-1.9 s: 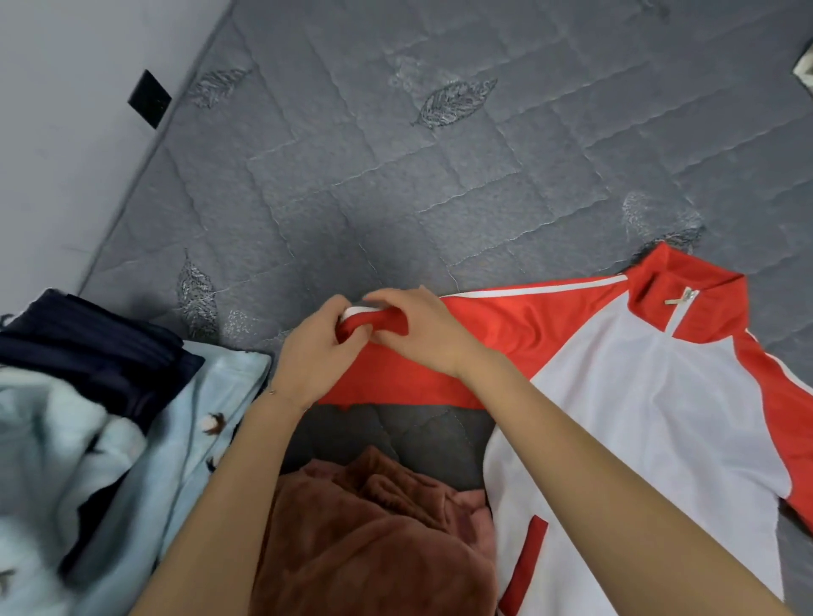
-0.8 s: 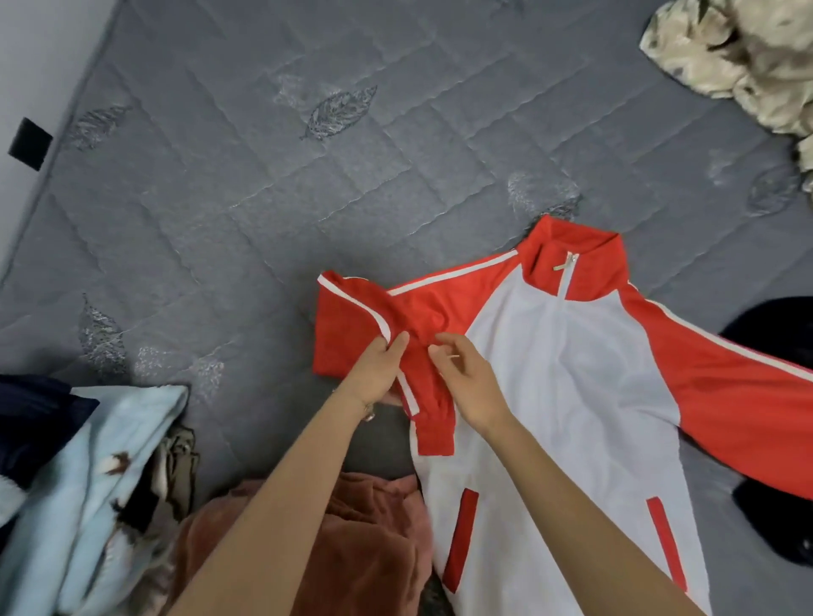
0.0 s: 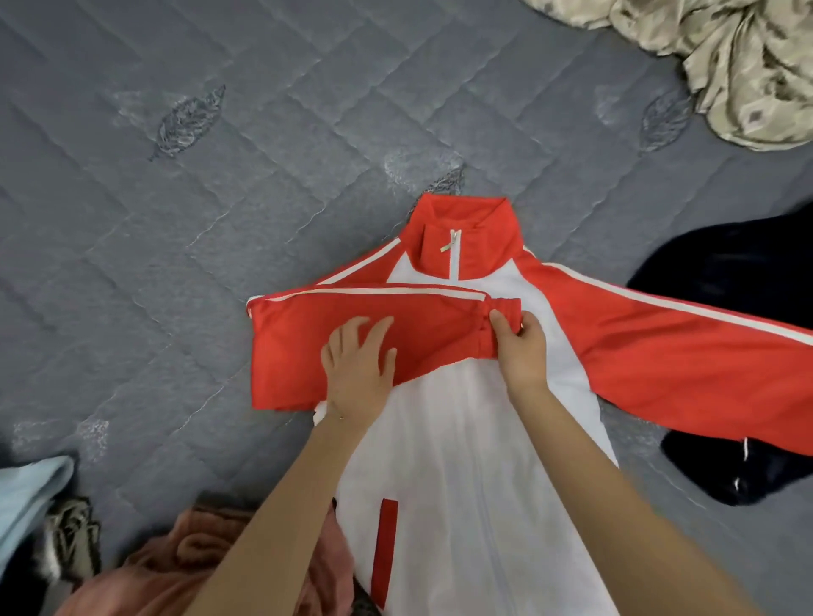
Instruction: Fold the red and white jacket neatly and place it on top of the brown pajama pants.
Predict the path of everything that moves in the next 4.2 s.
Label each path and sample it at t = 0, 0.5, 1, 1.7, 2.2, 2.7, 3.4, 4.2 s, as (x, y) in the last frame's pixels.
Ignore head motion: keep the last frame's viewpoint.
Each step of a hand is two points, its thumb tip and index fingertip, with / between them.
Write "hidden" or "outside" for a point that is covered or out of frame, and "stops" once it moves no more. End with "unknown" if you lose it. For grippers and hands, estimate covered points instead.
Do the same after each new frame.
red and white jacket: (457, 400) (476, 403) (506, 427) (578, 424) (636, 425) (555, 418) (491, 432) (454, 412)
left hand: (386, 349)/(385, 320) (472, 369)/(471, 328) (539, 395)/(530, 354) (734, 410)/(749, 362) (783, 375)/(793, 378) (623, 367)/(624, 360) (444, 352)/(419, 369) (350, 322)/(350, 293)
right hand: (494, 312)/(495, 317) (546, 327)/(579, 287) (597, 368)/(595, 341) outside (775, 350)/(787, 376) (680, 345)/(676, 338) (525, 335)/(556, 342) (505, 317)/(512, 280)

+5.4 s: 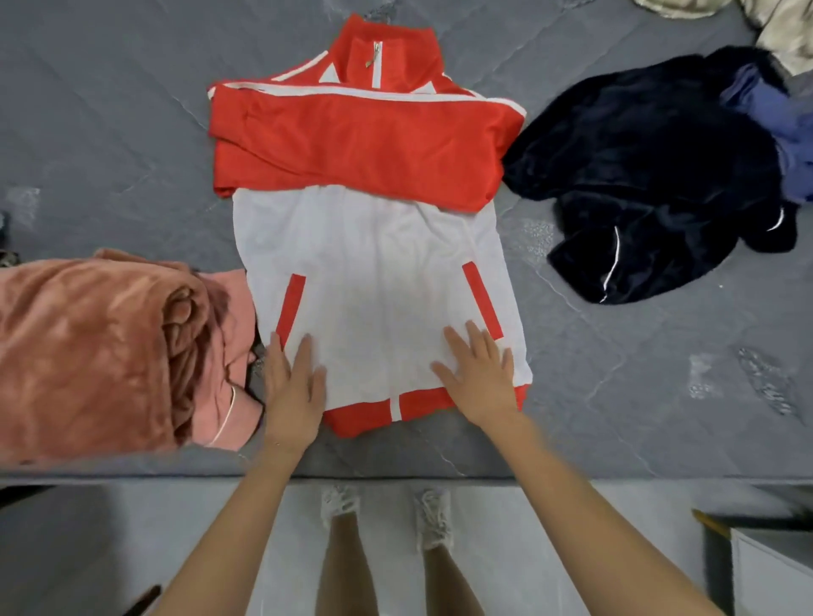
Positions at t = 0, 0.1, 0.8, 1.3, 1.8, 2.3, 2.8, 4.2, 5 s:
red and white jacket: (375, 229) (377, 228) (378, 239) (377, 253) (392, 293) (365, 205) (365, 182) (371, 169) (294, 140)
left hand: (318, 366)/(300, 336) (295, 372)/(276, 356) (350, 371)/(349, 360) (289, 387)/(265, 379) (311, 413)/(301, 404) (267, 180)/(261, 198) (239, 102)/(240, 111) (384, 172)/(374, 121) (238, 94)/(253, 123)
right hand: (436, 359)/(451, 323) (450, 363)/(474, 324) (475, 370)/(494, 356) (469, 381)/(479, 352) (478, 405)/(480, 387) (457, 184)/(459, 199) (482, 107)/(478, 113) (465, 157)/(507, 177) (252, 147)/(269, 116)

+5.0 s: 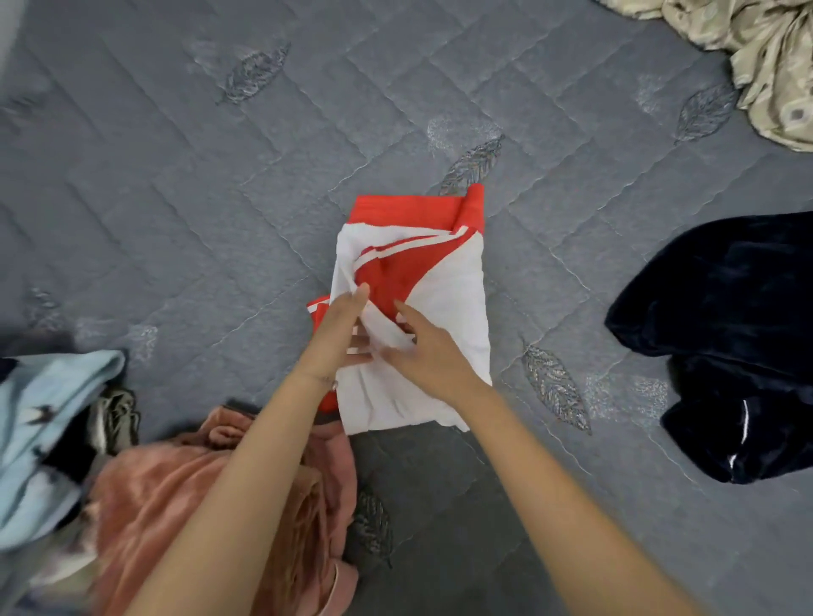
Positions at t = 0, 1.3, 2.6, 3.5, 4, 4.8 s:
red and white jacket: (409, 311) (393, 317) (463, 349) (437, 400) (280, 516) (222, 516)
left hand: (367, 285)/(371, 295) (344, 321)/(328, 333) (415, 332)/(388, 341) (326, 423)/(297, 387) (11, 614)/outside (63, 543)/(32, 509)
right hand: (379, 341)/(391, 297) (423, 300)/(435, 288) (531, 336)/(547, 313) (561, 445)/(553, 411) outside/(370, 599) (230, 608)/(269, 565)

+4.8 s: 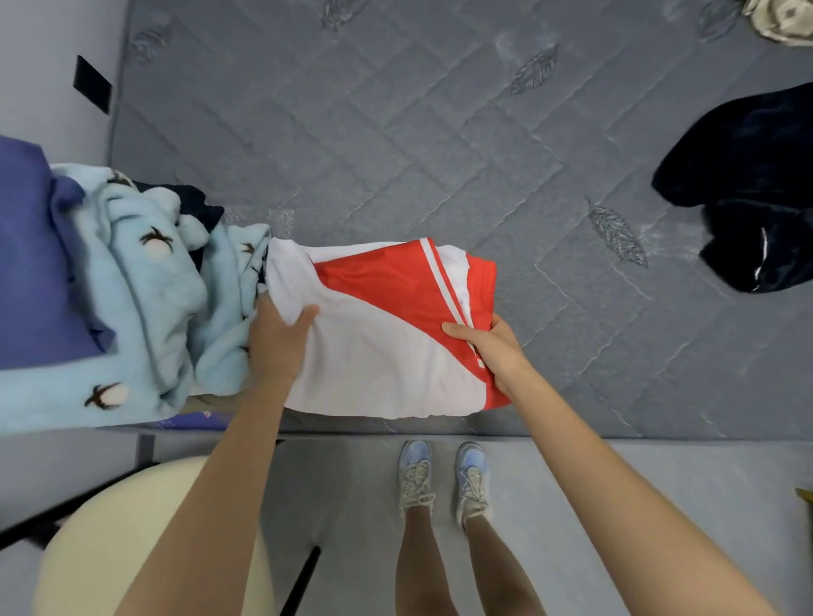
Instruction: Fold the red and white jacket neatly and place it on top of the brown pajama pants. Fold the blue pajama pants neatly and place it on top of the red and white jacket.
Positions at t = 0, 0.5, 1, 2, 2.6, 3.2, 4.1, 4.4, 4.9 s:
left hand: (314, 302)/(277, 291) (331, 301)/(280, 266) (510, 289)/(480, 216) outside outside outside outside outside outside
right hand: (442, 331)/(453, 318) (445, 323)/(497, 279) (553, 338)/(600, 265) outside outside outside outside outside outside

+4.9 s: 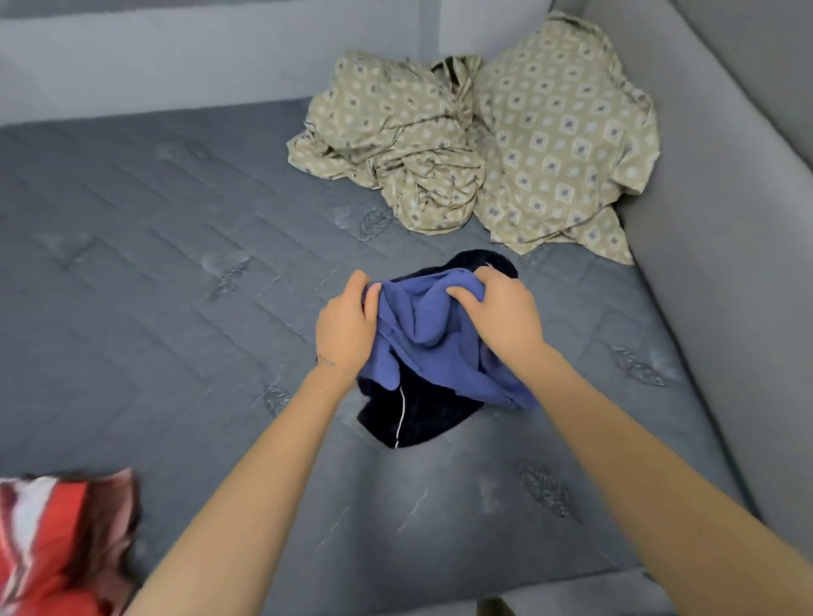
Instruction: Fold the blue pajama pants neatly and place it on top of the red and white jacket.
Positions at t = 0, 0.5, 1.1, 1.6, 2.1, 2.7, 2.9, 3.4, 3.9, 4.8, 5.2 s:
blue pajama pants: (434, 337) (160, 449) (65, 420) (115, 447) (159, 462) (186, 460) (160, 458) (76, 460) outside outside outside
left hand: (375, 284)/(365, 301) (85, 381)/(68, 412) outside (58, 435)/(59, 445) (134, 441)/(147, 425) (234, 430)/(240, 406) (229, 404)/(244, 393) (132, 367)/(148, 362) outside/(4, 401) outside outside
right hand: (456, 284)/(479, 302) (184, 375)/(194, 403) (86, 368)/(92, 375) (117, 430)/(113, 435) (198, 454)/(215, 435) (278, 441)/(293, 426) (236, 422)/(246, 401) (132, 395)/(136, 360) (28, 382)/(22, 346) outside/(2, 290) outside

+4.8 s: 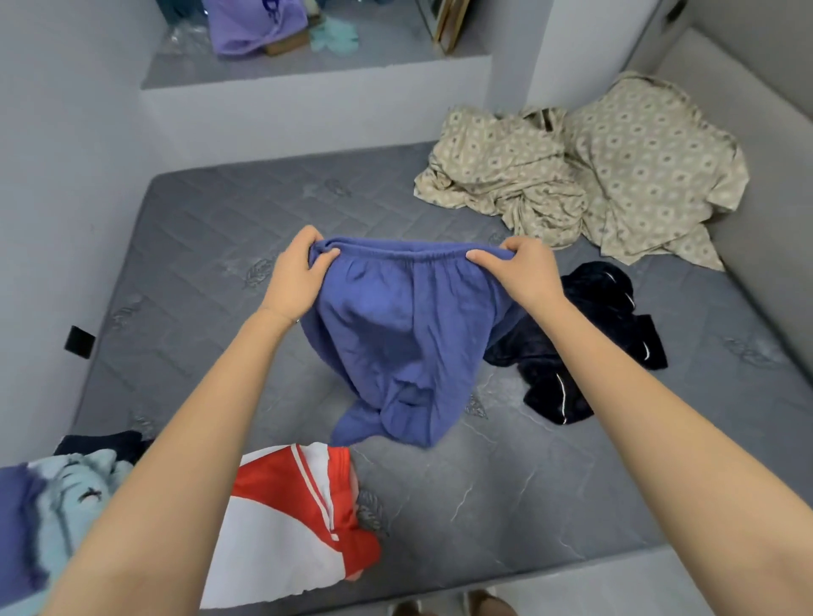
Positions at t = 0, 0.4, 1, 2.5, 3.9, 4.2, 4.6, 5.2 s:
blue pajama pants: (400, 337) (396, 294) (408, 353) (410, 356) (514, 399) (501, 407) (484, 413) (486, 411)
left hand: (331, 251)/(321, 258) (314, 209)/(322, 215) (369, 294)/(367, 298) (395, 305)/(405, 301) (495, 362)/(491, 357) (486, 388)/(479, 377) (427, 413)/(416, 401) (399, 410)/(401, 410)
right hand: (468, 249)/(513, 263) (493, 210)/(498, 224) (439, 297)/(440, 303) (413, 322)/(408, 315) (575, 347)/(580, 353) (581, 373)/(581, 368) (519, 392)/(519, 374) (429, 398)/(430, 394)

